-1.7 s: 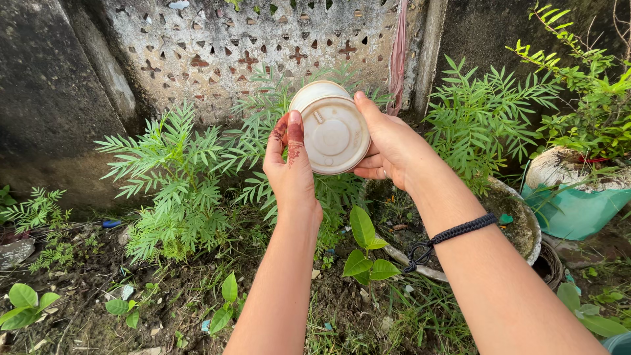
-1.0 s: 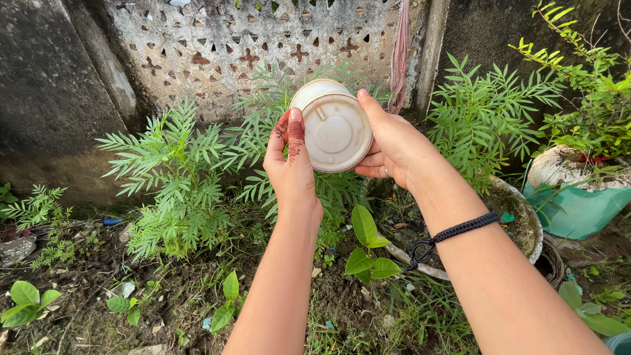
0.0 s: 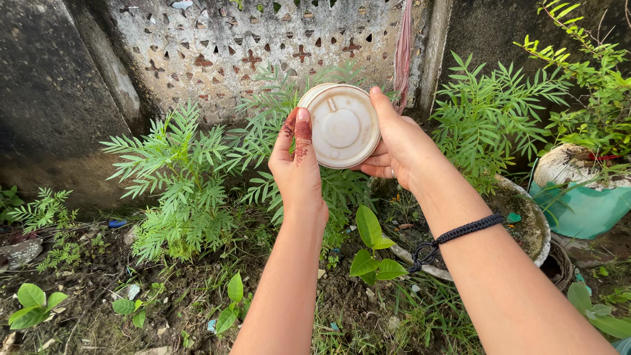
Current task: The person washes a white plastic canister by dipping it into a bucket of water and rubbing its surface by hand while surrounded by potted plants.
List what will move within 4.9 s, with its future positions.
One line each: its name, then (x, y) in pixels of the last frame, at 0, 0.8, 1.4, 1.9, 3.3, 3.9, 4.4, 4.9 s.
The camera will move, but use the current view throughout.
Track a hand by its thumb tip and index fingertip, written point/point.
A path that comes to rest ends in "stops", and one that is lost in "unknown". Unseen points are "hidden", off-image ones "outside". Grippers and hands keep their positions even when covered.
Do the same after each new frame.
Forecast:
white plastic canister: (339, 125) (334, 129) (345, 150) (493, 197) outside outside outside outside
left hand: (302, 115)/(305, 109) (294, 125)/(301, 135) (313, 127)/(300, 122) (432, 161)/(435, 157) (578, 350)/outside outside (523, 352)/outside (524, 351)/(532, 354)
right hand: (378, 89)/(353, 126) (373, 118)/(364, 128) (371, 107)/(366, 102) (508, 190)/(509, 122) outside outside outside outside

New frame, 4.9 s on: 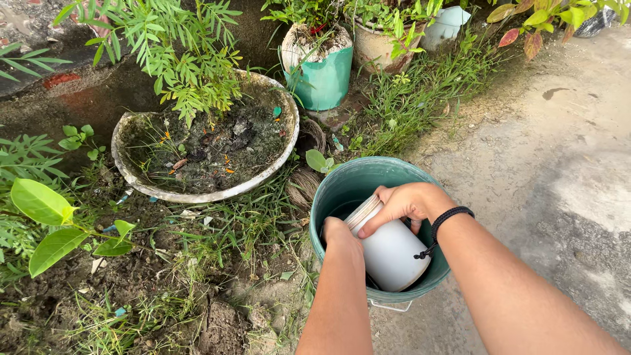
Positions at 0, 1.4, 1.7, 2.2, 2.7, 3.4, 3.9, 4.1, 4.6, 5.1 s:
white plastic canister: (385, 244) outside outside outside outside outside outside outside outside hidden
left hand: (327, 216)/(336, 214) outside outside outside unknown
right hand: (363, 237)/(373, 203) outside unknown

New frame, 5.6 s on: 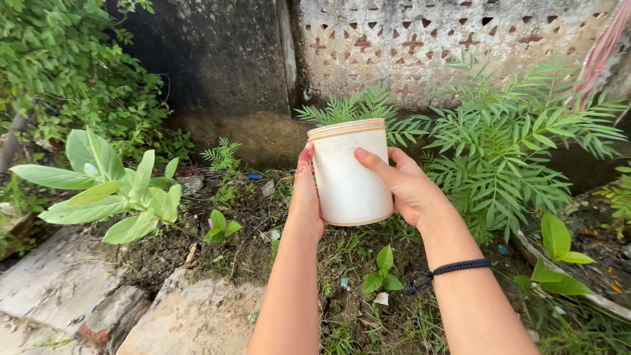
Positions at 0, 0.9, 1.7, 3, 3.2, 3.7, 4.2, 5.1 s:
white plastic canister: (351, 172) (353, 166) (357, 143) (364, 127) (363, 135) (348, 134) (366, 128) (366, 125)
left hand: (306, 146)/(317, 144) (311, 154)/(323, 150) (323, 135)/(330, 144) (362, 124)/(336, 129) (351, 138)/(332, 134) (333, 141)/(315, 128) (356, 128)/(332, 133) (351, 121)/(334, 128)
right hand: (360, 151)/(368, 152) (361, 148)/(370, 147) (367, 136)/(374, 145) (372, 134)/(393, 133) (375, 140)/(377, 146) (368, 134)/(365, 137) (385, 120)/(379, 126) (383, 124)/(397, 115)

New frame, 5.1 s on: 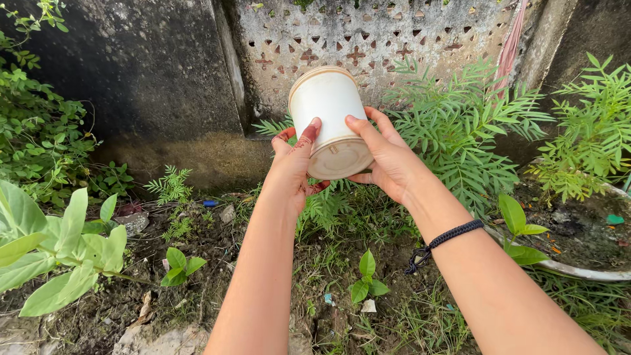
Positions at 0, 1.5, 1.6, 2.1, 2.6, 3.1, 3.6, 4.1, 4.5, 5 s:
left hand: (316, 120)/(296, 131) (331, 121)/(302, 129) (333, 121)/(303, 130) (332, 124)/(301, 135) (327, 125)/(298, 136) (325, 125)/(299, 135) (326, 127)/(302, 132) (326, 124)/(302, 131) stops
right hand: (353, 117)/(361, 110) (355, 116)/(358, 122) (357, 116)/(359, 124) (356, 118)/(358, 124) (352, 121)/(352, 126) (350, 118)/(355, 129) (357, 115)/(359, 123) (356, 110)/(356, 121) stops

